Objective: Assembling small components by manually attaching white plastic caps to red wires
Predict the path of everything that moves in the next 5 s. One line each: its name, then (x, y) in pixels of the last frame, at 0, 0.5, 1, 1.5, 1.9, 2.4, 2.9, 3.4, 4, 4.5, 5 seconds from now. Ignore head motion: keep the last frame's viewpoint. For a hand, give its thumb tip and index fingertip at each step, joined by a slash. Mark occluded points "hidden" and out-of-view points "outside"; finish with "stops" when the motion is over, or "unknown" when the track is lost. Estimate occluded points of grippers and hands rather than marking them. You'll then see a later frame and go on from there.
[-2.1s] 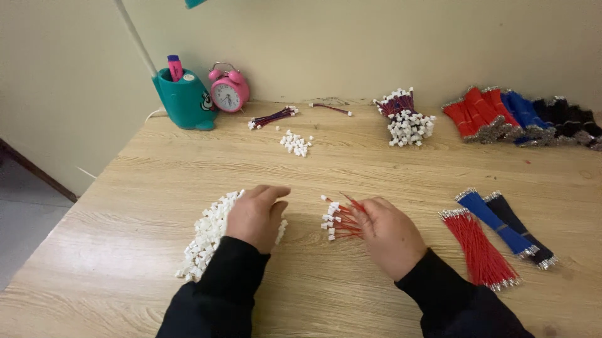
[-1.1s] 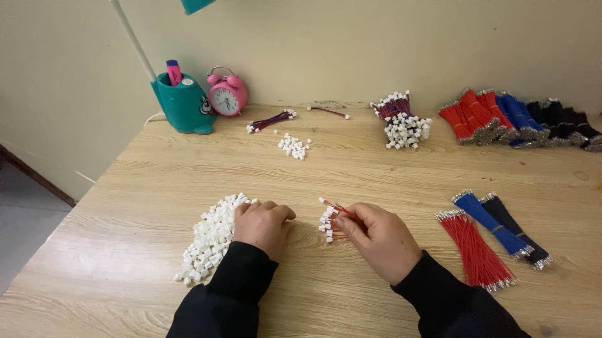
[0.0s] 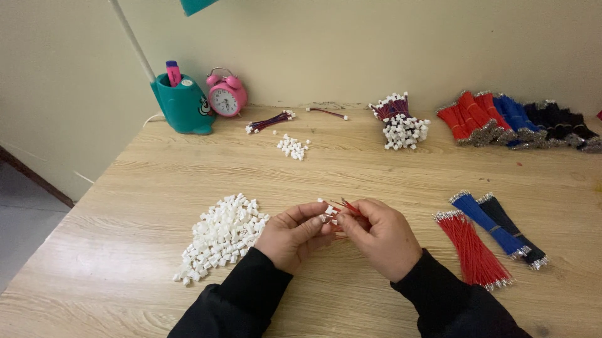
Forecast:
small bunch of red wires: (353, 209) (352, 210) (351, 213) (350, 217) (346, 223) (358, 203) (341, 214) (340, 219) (350, 212) stops
left hand: (321, 222)/(323, 209) (316, 214)/(328, 212) (317, 213)/(329, 214) (322, 216)/(332, 218) (324, 219)/(330, 223) (288, 230)/(285, 221) (315, 222)/(312, 216) (324, 221)/(326, 223) (319, 219)/(328, 209) (318, 217)/(326, 213) (320, 219)/(328, 214)
right hand: (341, 218)/(341, 218) (342, 217)/(339, 218) (341, 219)/(347, 229) (341, 220)/(355, 233) (336, 226)/(341, 232) (351, 206)/(350, 209) (337, 219)/(335, 224) (334, 226)/(336, 231) (339, 222)/(340, 226) stops

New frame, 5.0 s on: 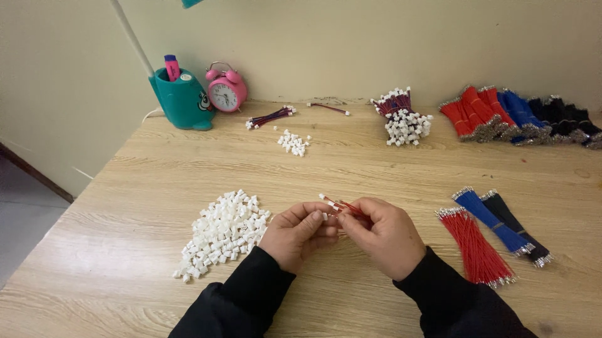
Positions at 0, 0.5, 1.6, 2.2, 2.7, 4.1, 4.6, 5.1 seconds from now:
left hand: (321, 215)/(329, 210) (321, 218)/(325, 209) (298, 205)/(298, 191) (285, 228)/(281, 223) (313, 218)/(311, 214) (322, 220)/(324, 204) (324, 222)/(327, 205) (326, 223)/(325, 208)
right hand: (344, 218)/(346, 223) (342, 221)/(353, 232) (344, 211)/(340, 209) (349, 203)/(349, 206) (341, 217)/(349, 228) (342, 219)/(348, 229) (341, 220)/(352, 232) (343, 223)/(359, 234)

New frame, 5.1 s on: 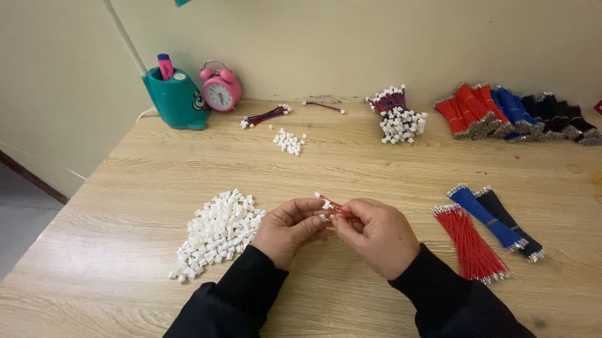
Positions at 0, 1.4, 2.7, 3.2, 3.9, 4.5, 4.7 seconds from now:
small bunch of red wires: (344, 213) (339, 199) (342, 208) (343, 212) (334, 207) stops
left hand: (322, 221)/(321, 206) (282, 230)/(274, 226) (315, 218)/(316, 210) (316, 221)/(320, 213) (304, 215)/(308, 206) (275, 246)/(272, 239) (301, 227)/(298, 223)
right hand: (338, 220)/(354, 231) (340, 207)/(336, 204) (335, 217)/(339, 226) (336, 220)/(347, 231) (332, 216)/(332, 219) (336, 213)/(340, 216) (335, 215)/(338, 223)

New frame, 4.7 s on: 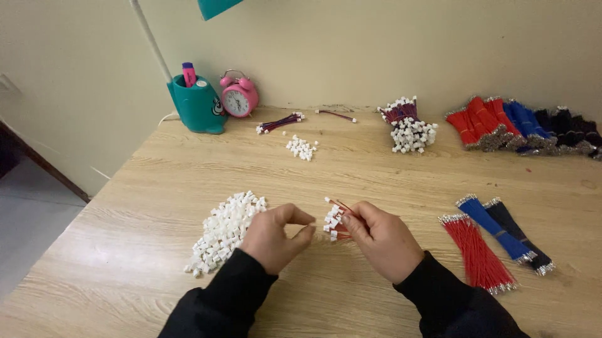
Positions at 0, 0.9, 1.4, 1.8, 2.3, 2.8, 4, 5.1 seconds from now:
small bunch of red wires: (347, 209) (349, 210) (347, 217) (347, 219) (347, 220) (347, 221) (344, 223) (344, 206)
left hand: (312, 229)/(308, 226) (318, 219)/(326, 215) (321, 224)/(322, 214) (322, 226)/(324, 216) (322, 227)/(323, 216) (323, 228)/(326, 218) (333, 229)/(333, 219) (294, 226)/(290, 221)
right hand: (345, 219)/(347, 227) (342, 220)/(348, 231) (339, 224)/(344, 236) (342, 226)/(351, 239) (342, 227)/(350, 240) (341, 226)/(348, 242) (339, 227)/(341, 234) (343, 217)/(348, 217)

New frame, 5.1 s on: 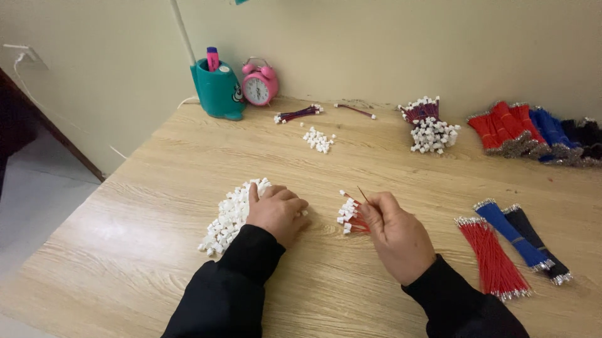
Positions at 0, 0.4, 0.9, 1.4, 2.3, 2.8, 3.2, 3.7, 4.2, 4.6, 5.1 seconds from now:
small bunch of red wires: (365, 198) (359, 206) (359, 214) (359, 219) (359, 218) hidden hidden hidden hidden hidden hidden
handful of red wires with metal tips: hidden hidden hidden hidden hidden hidden hidden hidden hidden (505, 230) (544, 226)
white plastic cap: hidden hidden (337, 209) (341, 214) (350, 217) hidden hidden hidden hidden hidden hidden
left hand: (309, 215)/(305, 210) (325, 209)/(322, 204) (332, 204)/(337, 205) (336, 207)/(341, 211) (344, 212)/(347, 218) (337, 207)/(339, 209) (298, 216)/(295, 206) (309, 212)/(302, 214) (315, 212)/(309, 212) (315, 212)/(310, 213) (321, 207)/(317, 207)
right hand: (364, 208)/(367, 209) (356, 217)/(356, 220) (362, 221)/(358, 222) (364, 222)/(364, 230) (364, 224)/(364, 231) (364, 219)/(363, 222) (380, 208)/(375, 202) (476, 242)/(492, 246) (478, 242)/(499, 254) (502, 235)/(513, 246) (538, 230)/(526, 226)

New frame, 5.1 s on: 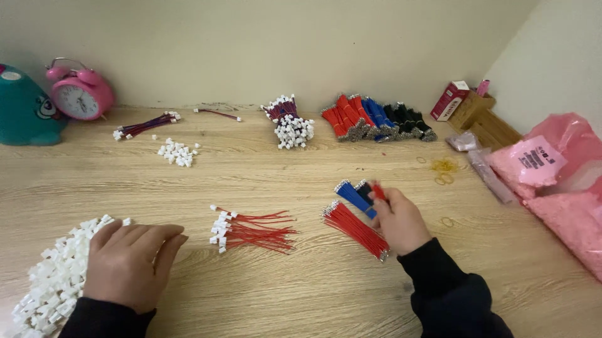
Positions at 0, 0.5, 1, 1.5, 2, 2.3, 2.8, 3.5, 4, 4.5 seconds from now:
pile of white-capped red wires: (247, 231) (247, 231) (226, 229) (225, 193) (230, 193) stops
handful of red wires with metal tips: (380, 195) (353, 194) (315, 203) (278, 212) (241, 220) (243, 216) (241, 217) (244, 216) (245, 218) (242, 221)
left hand: (180, 234)/(176, 235) (180, 220)/(191, 218) (160, 212)/(170, 211) (189, 222)/(189, 212) (218, 234)/(219, 225) (206, 232)/(212, 219) (209, 235)/(212, 221) (213, 236)/(208, 221) (216, 238)/(212, 221) (219, 240)/(215, 222)
right hand: (377, 199)/(370, 198) (351, 202)/(343, 204) (219, 255)/(213, 254) (220, 218)/(222, 216) (224, 231)/(224, 228) (233, 224)/(231, 223) (228, 227)/(226, 224) (230, 226)/(230, 225) (233, 231)/(236, 227) (231, 231)/(238, 230)

